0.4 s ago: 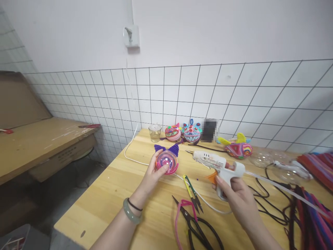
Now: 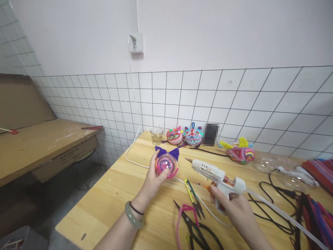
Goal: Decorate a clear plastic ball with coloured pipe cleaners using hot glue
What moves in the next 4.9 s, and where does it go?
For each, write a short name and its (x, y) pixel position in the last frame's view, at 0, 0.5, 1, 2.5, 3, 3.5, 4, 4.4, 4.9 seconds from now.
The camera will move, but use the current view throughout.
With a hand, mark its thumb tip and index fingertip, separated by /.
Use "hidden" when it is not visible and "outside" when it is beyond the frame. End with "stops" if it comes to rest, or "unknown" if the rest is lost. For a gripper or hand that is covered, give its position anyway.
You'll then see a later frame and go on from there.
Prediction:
white hot glue gun: (219, 177) (212, 183) (208, 187) (205, 193) stops
left hand: (169, 167)/(160, 150) (170, 167)/(159, 150) (172, 170)/(169, 157) (172, 171)/(163, 156) stops
right hand: (210, 186)/(214, 202) (204, 193)/(206, 204) (201, 199)/(199, 192) (204, 204)/(198, 187) (203, 203)/(196, 189) (202, 203)/(195, 192) (204, 202)/(197, 184) (205, 202)/(201, 177) (205, 201)/(199, 178)

